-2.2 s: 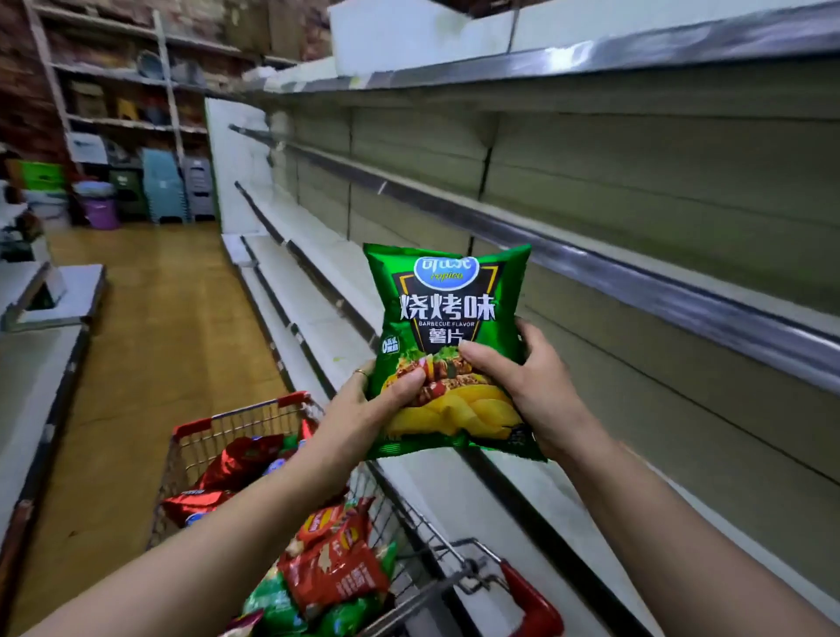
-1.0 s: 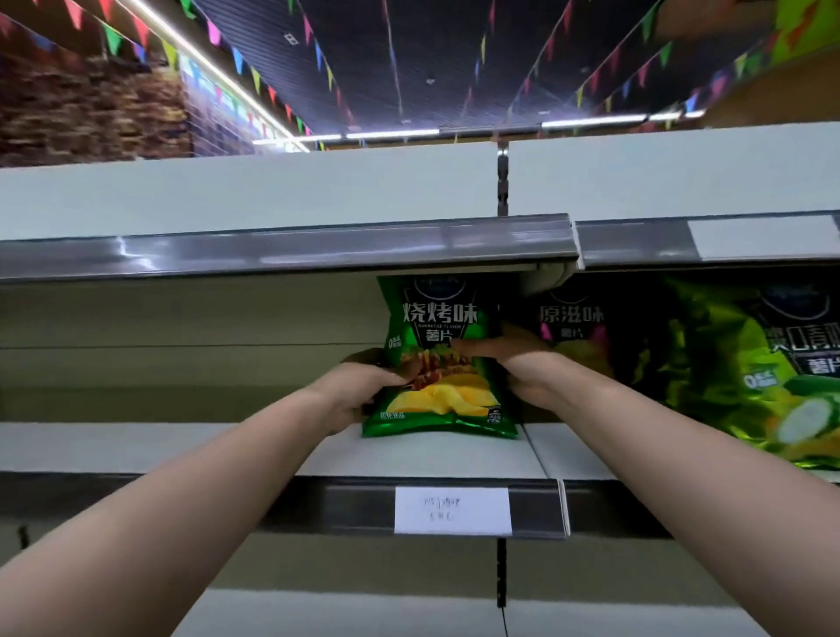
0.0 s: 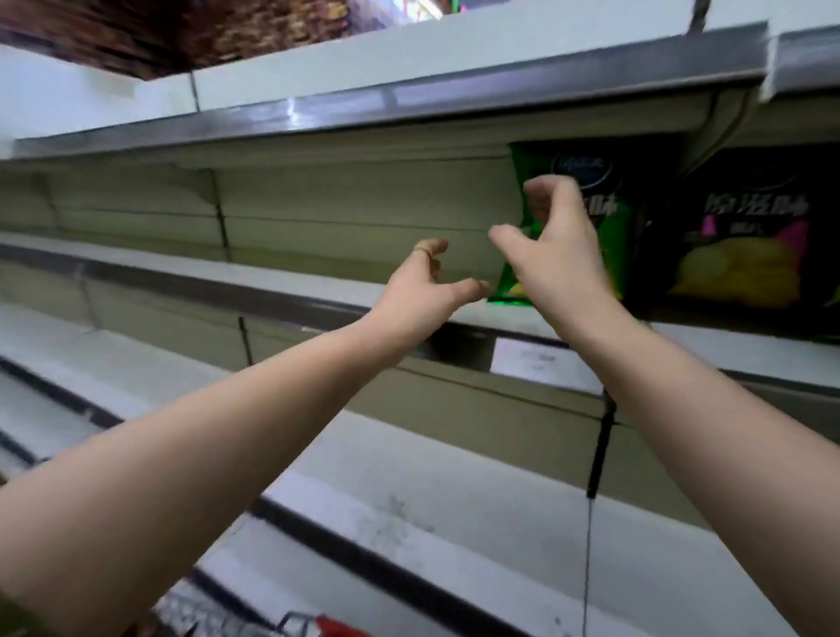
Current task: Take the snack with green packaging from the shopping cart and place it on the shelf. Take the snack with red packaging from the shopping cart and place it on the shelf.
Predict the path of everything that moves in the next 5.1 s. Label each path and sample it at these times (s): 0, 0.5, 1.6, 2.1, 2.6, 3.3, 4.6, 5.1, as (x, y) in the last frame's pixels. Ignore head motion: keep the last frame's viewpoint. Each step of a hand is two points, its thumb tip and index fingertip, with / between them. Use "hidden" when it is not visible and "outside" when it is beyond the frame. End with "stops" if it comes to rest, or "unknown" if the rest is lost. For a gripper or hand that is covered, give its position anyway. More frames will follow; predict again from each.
red tomato chip bag: outside outside outside outside outside outside (369, 229) (438, 220)
left hand: (488, 280)/(447, 240) (168, 485)/(129, 444) outside outside outside outside (338, 245)/(343, 264) unknown
right hand: (497, 219)/(525, 177) (165, 392)/(174, 344) outside outside outside outside (400, 210)/(405, 235) (433, 222)/(458, 227)

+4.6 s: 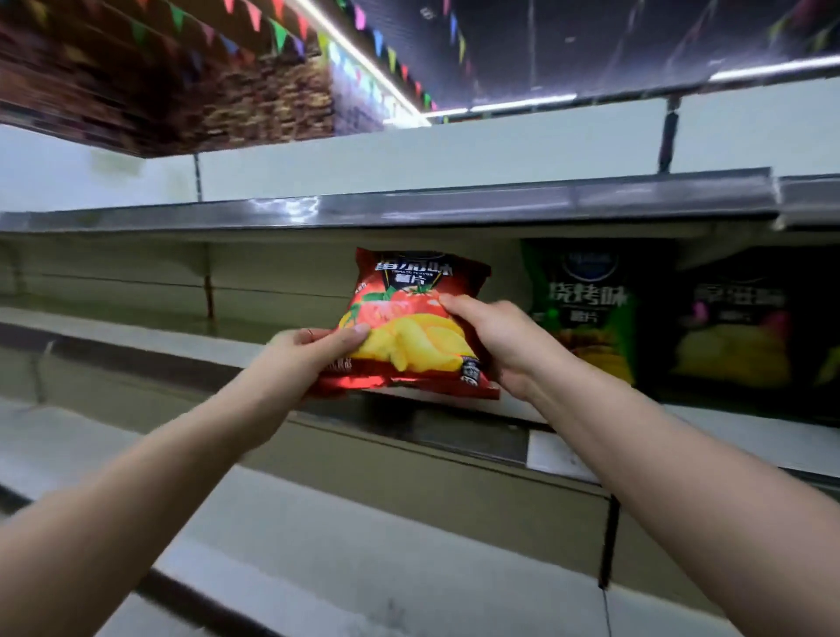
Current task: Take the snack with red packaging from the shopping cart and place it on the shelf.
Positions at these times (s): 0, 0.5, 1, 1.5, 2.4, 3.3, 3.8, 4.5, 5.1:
red tomato chip bag: (412, 323) (454, 302) (472, 298) (447, 319) stops
right hand: (432, 299)/(432, 321) (446, 303)/(467, 306) (449, 322)/(484, 302) (306, 309)/(315, 276) outside outside outside outside outside

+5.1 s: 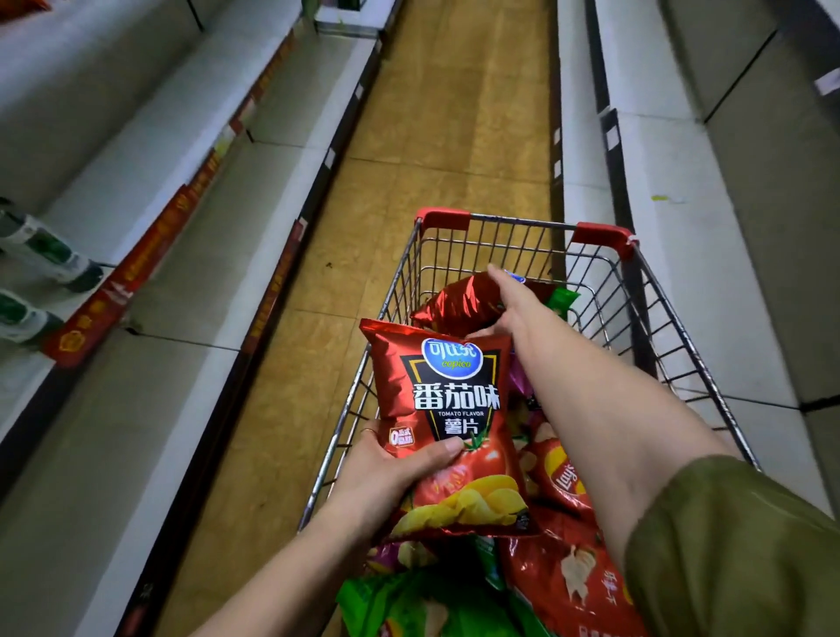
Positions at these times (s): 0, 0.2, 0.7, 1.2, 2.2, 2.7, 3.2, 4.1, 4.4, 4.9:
red tomato chip bag: (449, 428) (449, 427) (445, 425) (438, 453) hidden hidden hidden hidden hidden hidden
red tomato chip bag: (466, 302) (483, 311) (564, 391) (533, 410) hidden hidden hidden hidden hidden hidden
left hand: (464, 459)/(443, 427) (463, 459)/(442, 427) (463, 475)/(434, 422) (464, 494)/(430, 446) unknown
right hand: (477, 260)/(490, 286) (497, 310)/(503, 304) (614, 363)/(606, 367) (489, 421)/(557, 379) unknown

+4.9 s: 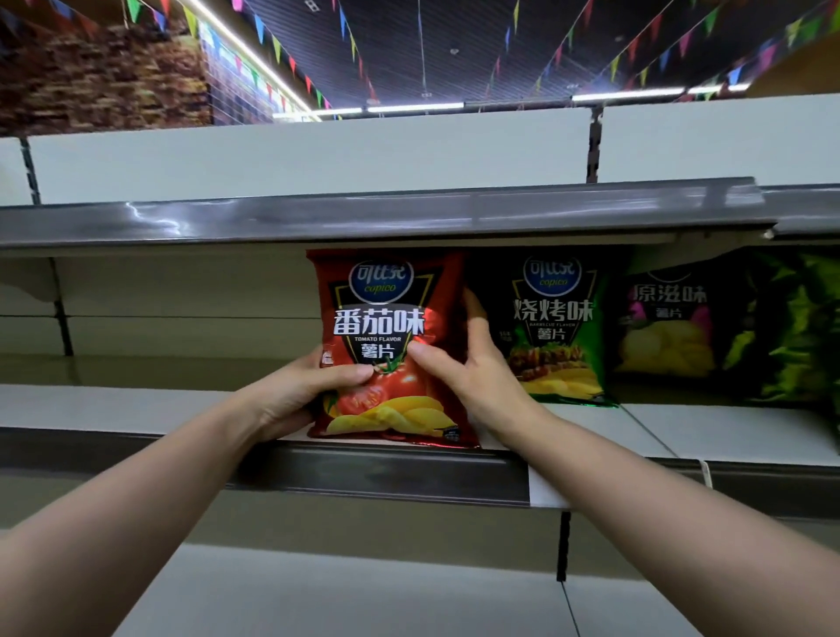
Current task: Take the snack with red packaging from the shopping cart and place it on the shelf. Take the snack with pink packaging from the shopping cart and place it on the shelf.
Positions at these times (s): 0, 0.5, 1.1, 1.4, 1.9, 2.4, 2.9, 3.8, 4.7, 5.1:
red tomato chip bag: (387, 348) (403, 346) (322, 424) stops
left hand: (379, 390)/(393, 346) (391, 371)/(372, 334) (198, 559)/(137, 520) outside outside outside unknown
right hand: (403, 346)/(447, 281) (411, 333)/(457, 301) (191, 492)/(239, 405) outside outside outside outside outside outside outside

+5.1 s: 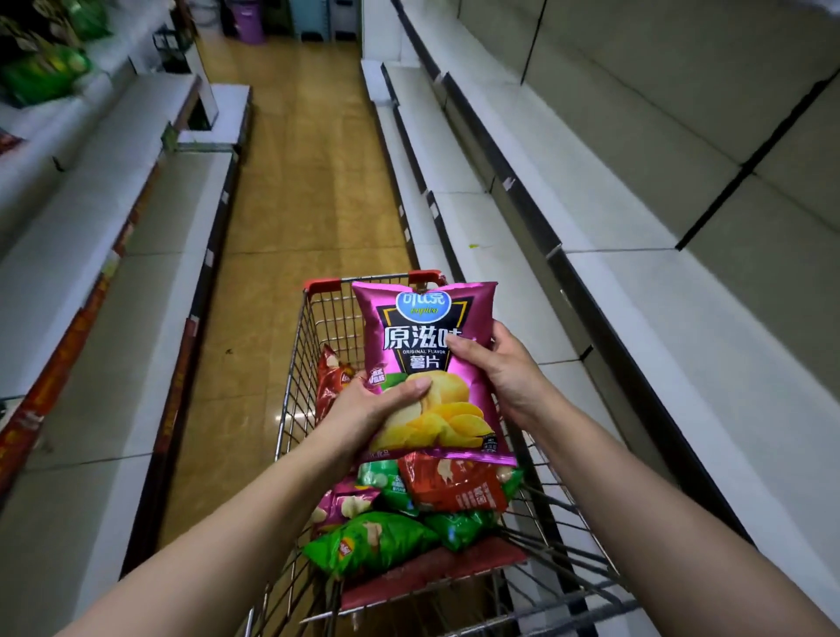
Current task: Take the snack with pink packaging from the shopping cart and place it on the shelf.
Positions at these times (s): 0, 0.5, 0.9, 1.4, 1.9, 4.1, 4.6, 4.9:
pink original chip bag: (430, 372) (479, 337) outside hidden hidden hidden hidden hidden
left hand: (434, 390)/(418, 373) (495, 382)/(467, 341) outside unknown
right hand: (440, 346)/(447, 327) (506, 329)/(520, 295) outside unknown

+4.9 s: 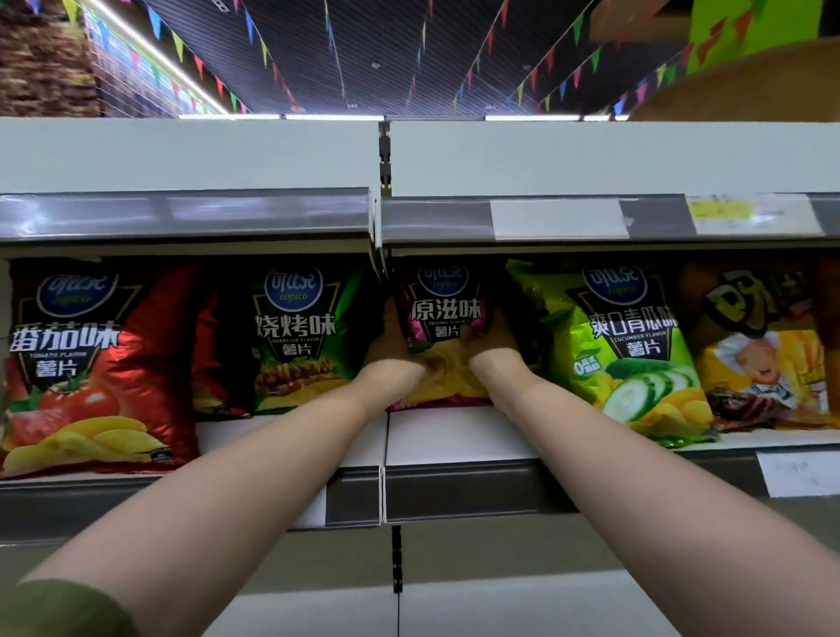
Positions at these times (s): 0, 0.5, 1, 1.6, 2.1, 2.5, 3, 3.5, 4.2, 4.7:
left hand: (445, 360)/(389, 293) (426, 365)/(389, 330) (63, 593)/(9, 502) unknown
right hand: (463, 323)/(482, 302) (457, 321)/(477, 299) (107, 488)/(141, 406) unknown

